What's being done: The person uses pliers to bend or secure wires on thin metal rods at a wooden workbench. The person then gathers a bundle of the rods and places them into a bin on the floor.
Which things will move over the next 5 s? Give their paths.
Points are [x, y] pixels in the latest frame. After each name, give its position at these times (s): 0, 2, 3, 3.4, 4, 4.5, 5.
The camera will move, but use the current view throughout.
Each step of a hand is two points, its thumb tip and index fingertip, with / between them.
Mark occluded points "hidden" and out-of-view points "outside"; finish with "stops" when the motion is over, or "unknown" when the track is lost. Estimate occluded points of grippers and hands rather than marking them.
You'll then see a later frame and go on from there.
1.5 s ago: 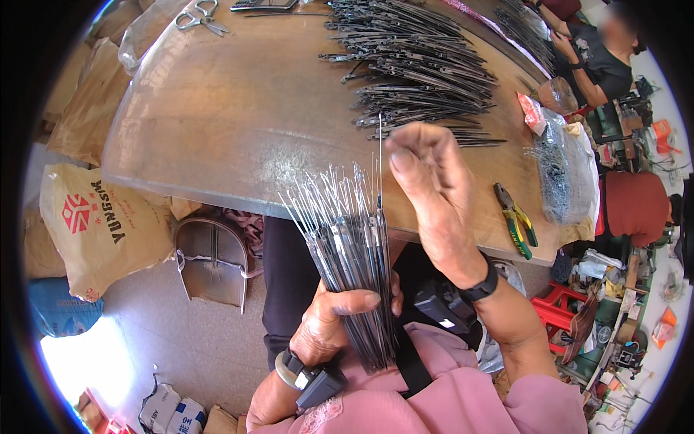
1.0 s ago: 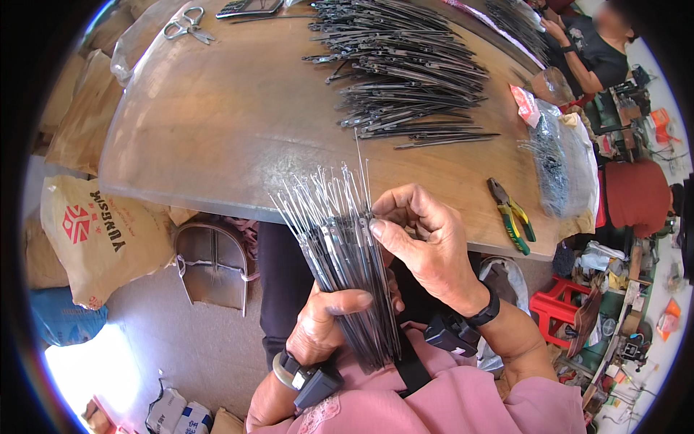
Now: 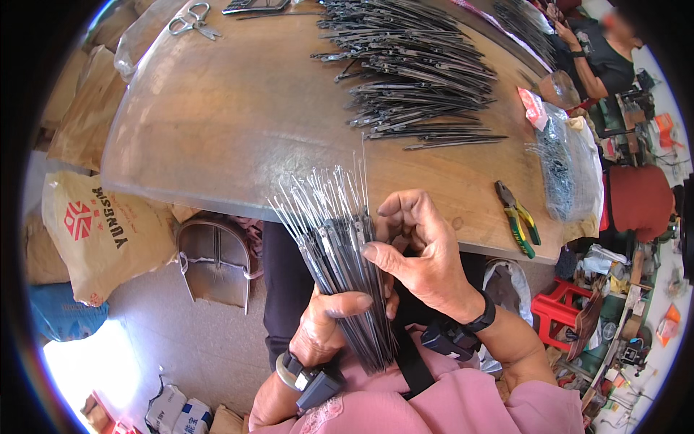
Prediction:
bundle of black metal ribs with wire tips: [344, 266] [384, 278] [388, 281] [386, 279] [368, 271] [267, 241] [241, 266]
left hand: [363, 304]/[381, 265] [401, 329]/[414, 281] [403, 328]/[416, 281] [402, 328]/[415, 279] [387, 317]/[404, 273] [300, 260]/[294, 221] [313, 261]/[283, 239]
right hand: [366, 250]/[380, 214] [293, 163]/[315, 195] [301, 186]/[345, 222] [303, 181]/[356, 224] [369, 131]/[331, 150] [316, 355]/[303, 209] [339, 331]/[277, 221]

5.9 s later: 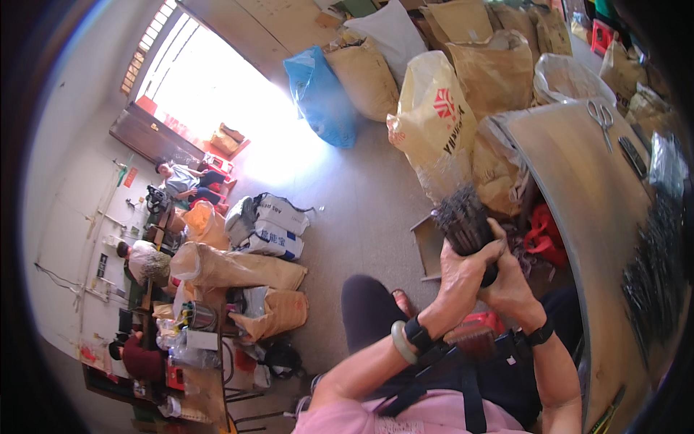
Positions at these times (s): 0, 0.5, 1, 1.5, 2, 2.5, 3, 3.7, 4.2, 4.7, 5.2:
bundle of black metal ribs with wire tips: [465, 226] [430, 210] [469, 233] [463, 253] [463, 255] [459, 251] [463, 249] [463, 249] [463, 249] [463, 249] hidden
left hand: [499, 243]/[487, 226] [449, 219]/[440, 207] [448, 296]/[447, 297] [458, 300]/[457, 304] [458, 303]/[456, 306] [465, 295]/[458, 286] [463, 294]/[459, 288] [477, 297]/[476, 292] [490, 296]/[493, 289] [527, 277]/[533, 265] [592, 293]/[606, 283]
right hand: [466, 279]/[486, 217] [447, 236]/[442, 200] [489, 235]/[476, 221] [484, 249]/[464, 243] [483, 245]/[465, 241] [476, 251]/[462, 243] [474, 273]/[465, 264] [466, 274]/[466, 266] [474, 293]/[479, 282] [512, 358]/[519, 350] [568, 416]/[582, 407]

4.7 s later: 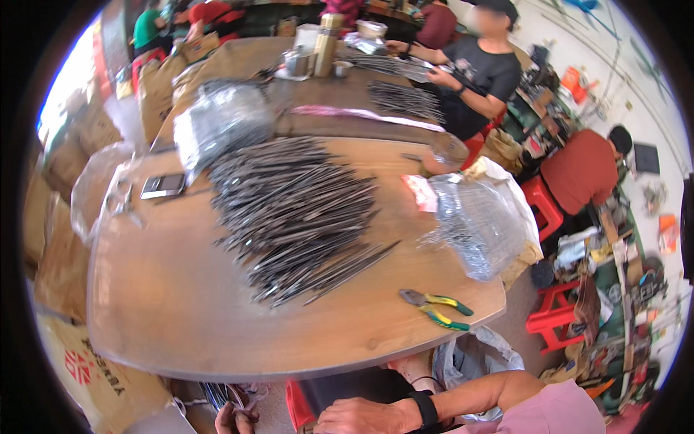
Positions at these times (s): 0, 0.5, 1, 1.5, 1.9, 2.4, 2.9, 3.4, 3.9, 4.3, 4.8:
left hand: [241, 415]/[229, 401] [270, 340]/[263, 318] [283, 328]/[270, 308] [285, 323]/[271, 302] [290, 323]/[278, 300] [375, 397]/[367, 355] outside/[523, 419] [389, 336]/[389, 336] [349, 343]/[352, 337] [333, 343]/[335, 333] [322, 346]/[323, 331]
right hand: outside/[322, 433] [414, 384]/[408, 370] [408, 363]/[404, 354] [396, 345]/[397, 335] [390, 339]/[391, 327] [394, 343]/[392, 332] [395, 345]/[396, 333] [410, 348]/[408, 335] [485, 238]/[480, 233] [438, 216]/[432, 212] [470, 214]/[476, 212]

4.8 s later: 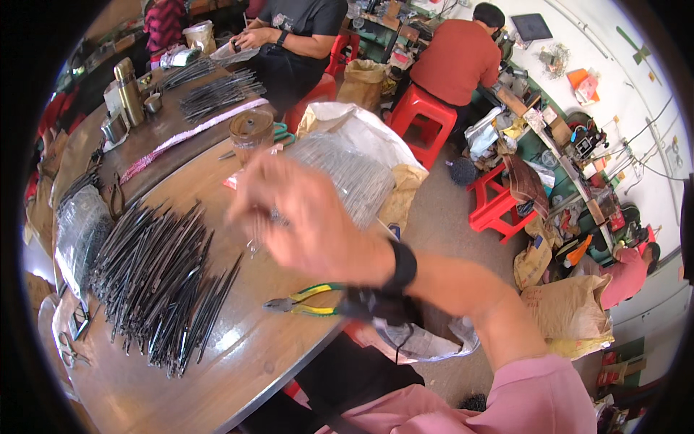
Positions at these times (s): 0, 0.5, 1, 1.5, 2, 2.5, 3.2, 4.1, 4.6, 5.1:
green and yellow pliers: [304, 302] [304, 302] [304, 302] [304, 302] [304, 302] [304, 302] [304, 302] [305, 300] [330, 347] [326, 367]
hinged black metal rib: [221, 305] [221, 305] [221, 305] [211, 364] [244, 400] [270, 399] [300, 402] [271, 398] [286, 394] [293, 401]
thin silver wire: hidden [293, 327] [300, 338] [308, 351] [316, 363] [322, 358] [321, 383] hidden hidden hidden
left hand: [228, 394]/[223, 380] [261, 400]/[248, 382] [274, 382]/[266, 364] [200, 392]/[200, 388] [265, 415]/[256, 388] [296, 404]/[289, 397] [318, 408]/[318, 403] [274, 385]/[286, 388] [278, 385]/[278, 380] [287, 391]/[289, 387]
right hand: [241, 221]/[242, 217] [335, 314]/[332, 308] [346, 325]/[347, 323] [374, 324]/[367, 327] [361, 315]/[361, 308] [355, 317]/[354, 311] [332, 363]/[325, 358] [336, 324]/[327, 297] [347, 372]/[334, 360] [352, 382]/[334, 367]

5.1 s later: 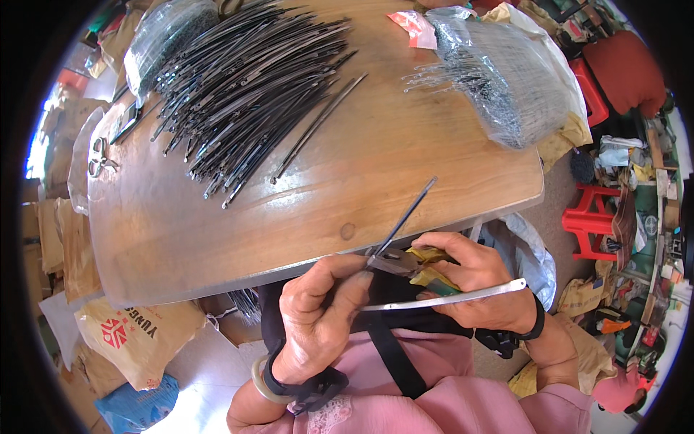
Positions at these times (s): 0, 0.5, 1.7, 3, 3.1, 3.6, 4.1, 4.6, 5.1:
green and yellow pliers: [423, 267] [366, 270] [562, 177] [559, 204] [533, 216] [470, 219] [430, 254] [411, 258] [440, 278]
hinged black metal rib: [367, 293] [316, 293] [188, 235] stops
hinged black metal rib: [319, 125] [319, 125] [287, 131] [360, 270] [377, 276] [377, 286] [382, 292] [381, 304] [368, 294]
thin silver wire: hidden hidden [469, 177] [448, 260] [439, 270] [408, 276] [399, 288] [381, 305] hidden
left hand: [359, 275]/[364, 270] [311, 279]/[310, 280] [246, 175]/[248, 163] [373, 290]/[364, 284] [383, 294]/[374, 288] [378, 302]/[373, 296] [381, 312]/[375, 308] [366, 311]/[377, 297] [372, 278]/[381, 282]
right hand: [432, 300]/[425, 271] [386, 302]/[388, 269] [520, 194]/[523, 188] [518, 245]/[521, 228] [485, 258]/[490, 245] [439, 264]/[439, 255] [445, 271]/[442, 255] [443, 281]/[437, 265] [443, 285]/[436, 268]

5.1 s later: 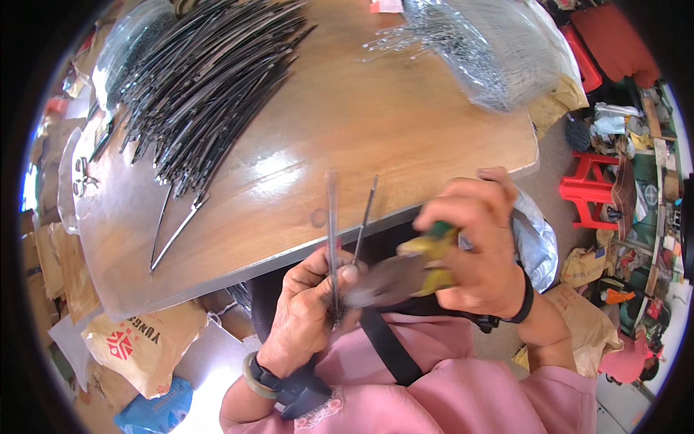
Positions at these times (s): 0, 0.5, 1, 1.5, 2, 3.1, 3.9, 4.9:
green and yellow pliers: [423, 264] [407, 263] [331, 275] [512, 139] [393, 57] [526, 120] [476, 160] [395, 210]
hinged black metal rib: [338, 288] [350, 287] [284, 288] [153, 243] [173, 231] [132, 257] stops
hinged black metal rib: hidden hidden hidden hidden hidden [231, 149] [275, 226] [352, 277]
thin silver wire: hidden hidden hidden hidden hidden [425, 136] hidden [381, 258]
left hand: [350, 266]/[362, 269] [345, 270]/[340, 266] [275, 285]/[268, 282] [161, 255]/[142, 238] [171, 268]/[161, 256] [241, 187]/[236, 188] [270, 233]/[293, 216] [361, 302]/[361, 298]
right hand: [430, 269]/[420, 251] [410, 303]/[400, 270] [351, 311]/[343, 277] [465, 204]/[465, 194] [426, 77]/[423, 60] [489, 145]/[494, 141] [473, 201]/[467, 188] [426, 234]/[415, 207]

